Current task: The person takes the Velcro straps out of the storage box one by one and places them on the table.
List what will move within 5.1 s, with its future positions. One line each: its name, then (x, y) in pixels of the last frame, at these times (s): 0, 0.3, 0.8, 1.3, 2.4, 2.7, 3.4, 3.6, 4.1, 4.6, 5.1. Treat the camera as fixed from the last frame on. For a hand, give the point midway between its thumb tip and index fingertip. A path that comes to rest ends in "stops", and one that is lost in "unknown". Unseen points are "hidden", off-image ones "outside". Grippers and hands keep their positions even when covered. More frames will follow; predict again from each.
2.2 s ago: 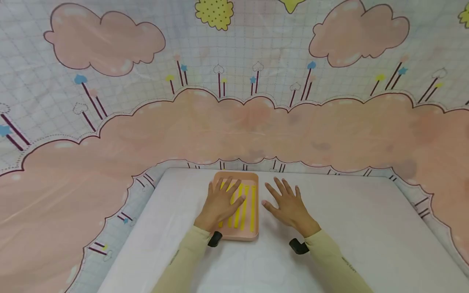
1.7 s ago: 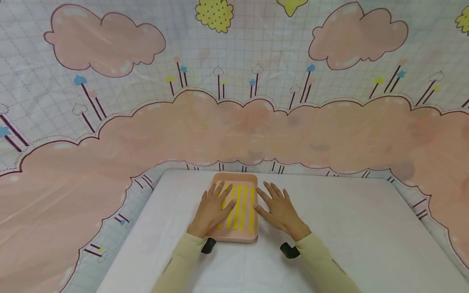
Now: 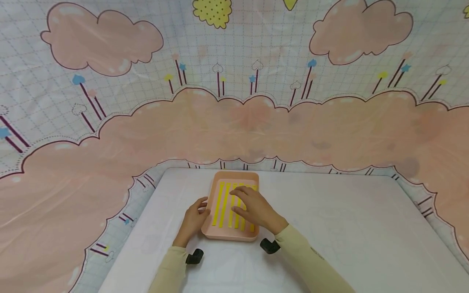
right hand: (226, 201) (221, 197) (213, 191) (210, 193) (212, 201) (211, 201) (210, 201) (210, 202) (209, 204) (210, 202) (212, 197)

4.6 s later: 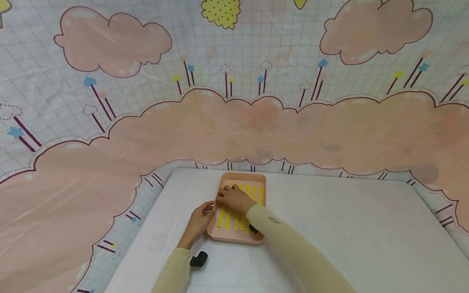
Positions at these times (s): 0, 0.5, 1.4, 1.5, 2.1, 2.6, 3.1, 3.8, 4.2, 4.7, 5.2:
yellow Velcro strap: (221, 206) (221, 201) (232, 190) (234, 190) (240, 191) (248, 191) (260, 192) (272, 205) (276, 209) stops
right hand: (217, 201) (219, 196) (229, 189) (230, 189) (234, 186) (243, 184) (255, 185) (268, 197) (271, 201) (271, 204) (272, 205)

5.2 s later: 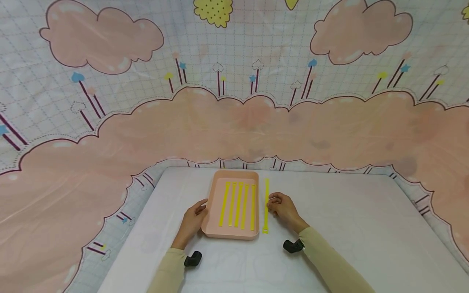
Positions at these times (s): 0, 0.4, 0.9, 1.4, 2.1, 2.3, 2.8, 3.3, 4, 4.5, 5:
yellow Velcro strap: (267, 206) (267, 207) (265, 218) stops
right hand: (264, 202) (263, 202) (264, 202) (267, 199) (266, 196) (263, 195) (255, 193) (242, 192) (231, 191) (219, 191) (213, 200)

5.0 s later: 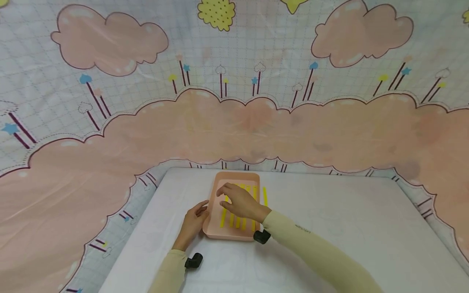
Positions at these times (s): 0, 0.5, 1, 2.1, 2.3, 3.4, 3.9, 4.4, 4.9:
yellow Velcro strap: (225, 208) (225, 208) (225, 208) (223, 208) (223, 208) (222, 197) (225, 191) (228, 193) (232, 190)
right hand: (214, 200) (216, 200) (217, 203) (217, 203) (215, 203) (216, 197) (217, 196) (222, 196) (225, 191)

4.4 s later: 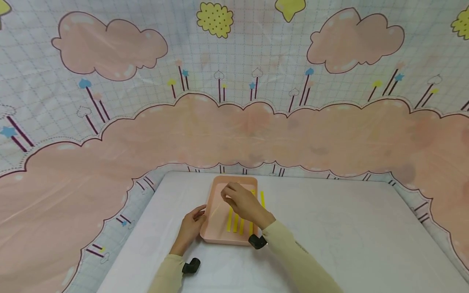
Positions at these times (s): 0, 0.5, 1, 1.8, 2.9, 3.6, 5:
yellow Velcro strap: (226, 196) (229, 194) (235, 195) (247, 201) (265, 202) (276, 207) (271, 209)
right hand: (219, 199) (223, 195) (230, 192) (245, 195) (264, 199) (273, 203) (272, 208)

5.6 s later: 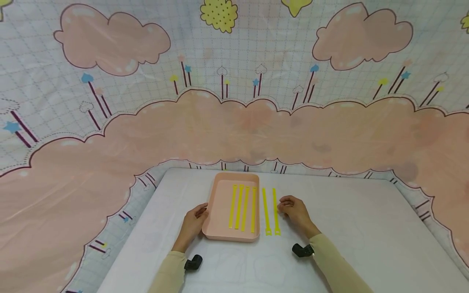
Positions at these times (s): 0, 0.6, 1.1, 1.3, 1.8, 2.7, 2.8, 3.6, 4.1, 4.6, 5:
right hand: (275, 203) (272, 200) (266, 199) (263, 198) (257, 194) (237, 200) (235, 201) (224, 203) stops

